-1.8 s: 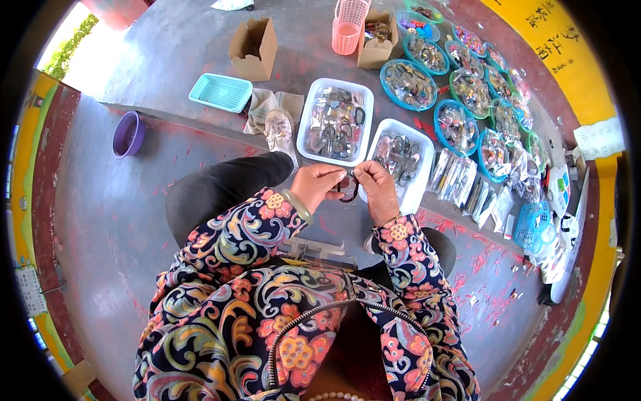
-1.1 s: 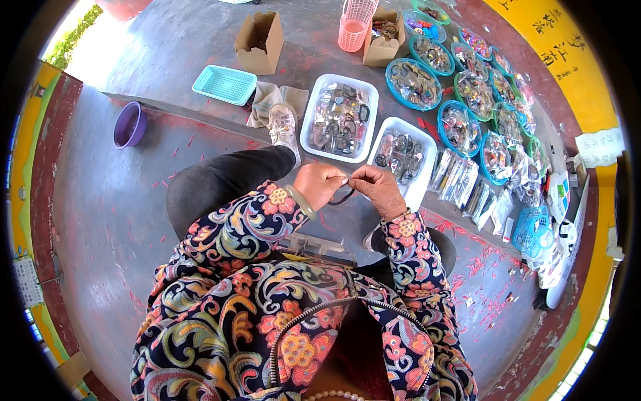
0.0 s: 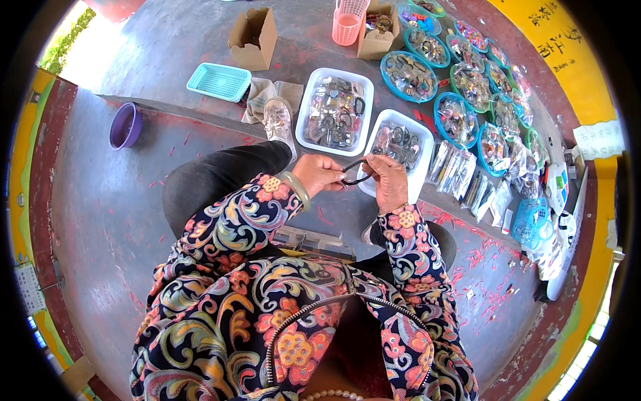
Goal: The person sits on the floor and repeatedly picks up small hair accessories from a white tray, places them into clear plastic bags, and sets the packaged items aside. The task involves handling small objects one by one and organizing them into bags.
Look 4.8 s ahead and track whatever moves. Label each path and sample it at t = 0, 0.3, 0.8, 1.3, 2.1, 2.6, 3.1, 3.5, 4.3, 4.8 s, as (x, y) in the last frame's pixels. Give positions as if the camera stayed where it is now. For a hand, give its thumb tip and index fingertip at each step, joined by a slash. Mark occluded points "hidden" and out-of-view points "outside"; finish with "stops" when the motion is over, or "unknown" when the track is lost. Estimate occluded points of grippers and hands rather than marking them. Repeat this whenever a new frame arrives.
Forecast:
black hair tie in clear bag: (356, 172) (353, 174) (332, 124) (341, 137) (341, 137) (341, 137) (341, 137) (341, 137) hidden hidden
grey hair tie in clear bag: hidden hidden hidden hidden hidden hidden (372, 183) (378, 170) (335, 143) (337, 144)
left hand: (343, 173)/(343, 175) (340, 175)/(340, 174) (321, 131)/(319, 126) (316, 122)/(316, 122) (325, 152)/(333, 157) (325, 154)/(331, 158) (324, 156)/(330, 160) (327, 158)/(332, 161) (328, 150)/(331, 153) (332, 153)/(338, 153)
right hand: (371, 158)/(367, 158) (368, 158)/(362, 158) (384, 153)/(377, 150) (418, 147)/(412, 144) (380, 178)/(379, 178) (378, 184)/(385, 186) (368, 180)/(376, 181) (382, 171)/(385, 172) (360, 147)/(354, 149) (352, 152)/(349, 155)

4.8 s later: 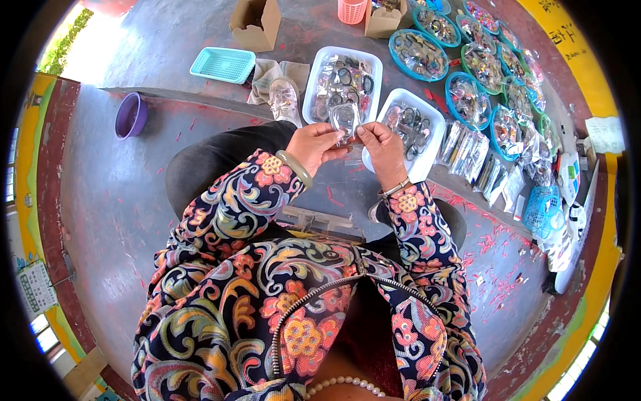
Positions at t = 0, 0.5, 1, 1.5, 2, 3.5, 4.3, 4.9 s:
grey hair tie in clear bag: (345, 122) (342, 120) (343, 122) (346, 127) (348, 127) (347, 132) (346, 140) (348, 145)

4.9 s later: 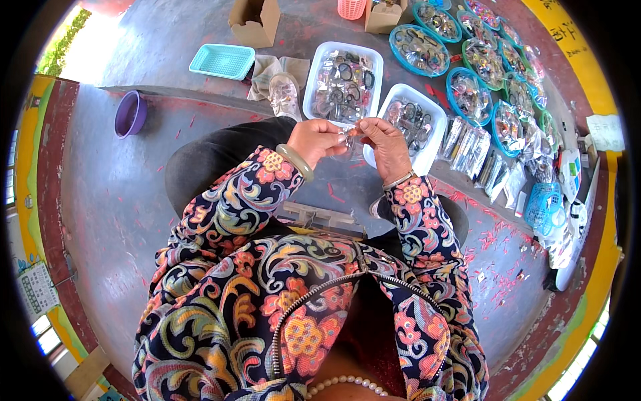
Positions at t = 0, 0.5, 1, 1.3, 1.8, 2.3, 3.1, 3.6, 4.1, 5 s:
grey hair tie in clear bag: (350, 140) (350, 141) (350, 142) (353, 143) (352, 142) (352, 142) (351, 141) (349, 136) (339, 127) (333, 109)
left hand: (341, 135)/(342, 134) (347, 141)/(352, 138) (345, 143)/(347, 141) (349, 142)/(354, 139) (348, 138)/(350, 137) (346, 137)/(351, 136) (347, 148)/(353, 141) (342, 139)/(347, 136) (324, 126)/(325, 120) (334, 175)/(344, 176)
right hand: (365, 124)/(360, 123) (363, 125)/(356, 127) (364, 125)/(357, 127) (363, 127)/(359, 126) (362, 125)/(357, 124) (362, 125)/(356, 131) (364, 126)/(361, 124) (368, 123)/(362, 121) (352, 136)/(351, 136) (334, 107)/(333, 109)

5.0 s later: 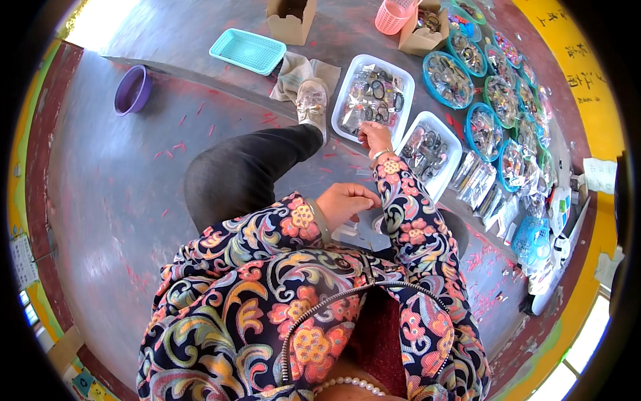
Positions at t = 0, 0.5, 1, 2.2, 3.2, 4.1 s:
grey hair tie in clear bag: (360, 125) (358, 116) (350, 114) hidden hidden hidden
hair tie with pink bead in clear bag: hidden hidden hidden (435, 157) (368, 162) (375, 177)
left hand: (370, 202)/(377, 204) (374, 203)/(381, 205) (369, 198)/(376, 199) (365, 195)/(370, 196) (361, 154)/(366, 152) (371, 175)/(369, 174)
right hand: (361, 123)/(359, 125) (359, 125)/(360, 117) (352, 133)/(348, 126) (433, 161)/(433, 163) (383, 169)/(391, 151) (381, 172)/(376, 168)

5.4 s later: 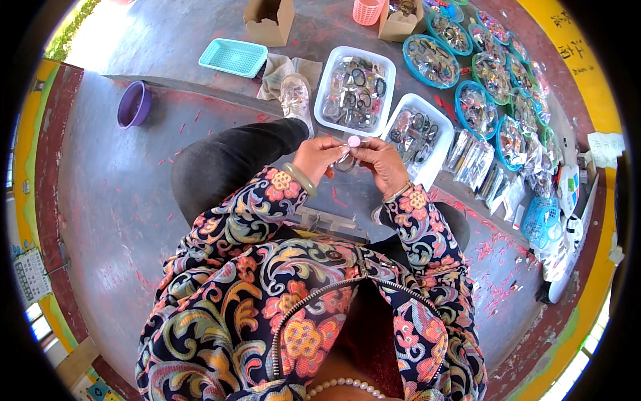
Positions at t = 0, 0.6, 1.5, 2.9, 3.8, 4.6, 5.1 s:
left hand: (346, 149)/(346, 151) (350, 157)/(348, 160) (348, 159)/(348, 158) (355, 160)/(358, 160) (343, 144)/(345, 146) (344, 153)/(341, 152) (343, 146)/(345, 147)

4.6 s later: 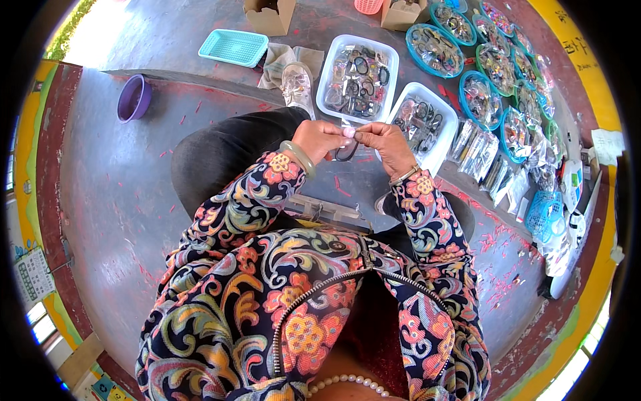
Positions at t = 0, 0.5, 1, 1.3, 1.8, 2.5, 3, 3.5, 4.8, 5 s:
hair tie with pink bead in clear bag: (347, 143) (350, 142) (347, 135) (344, 140) (341, 137) (361, 103) (361, 103) (361, 103) hidden hidden
hair tie with green bead in clear bag: hidden hidden hidden hidden hidden hidden hidden (431, 155) (354, 123) (352, 124)
left hand: (347, 141)/(344, 140) (346, 134)/(349, 135) (338, 126)/(341, 127) (342, 127)/(343, 128) (335, 122)/(338, 125) (345, 142)/(351, 139) (345, 145)/(352, 144) (351, 149)/(358, 149) (345, 128)/(351, 128) (344, 131)/(347, 129)
right hand: (358, 136)/(356, 134) (361, 130)/(357, 130) (357, 135)/(356, 134) (353, 140)/(353, 138) (355, 141)/(354, 139) (372, 102)/(373, 103) (387, 82)/(386, 83) (432, 157)/(435, 155) (379, 146)/(373, 147) (375, 148)/(368, 143)

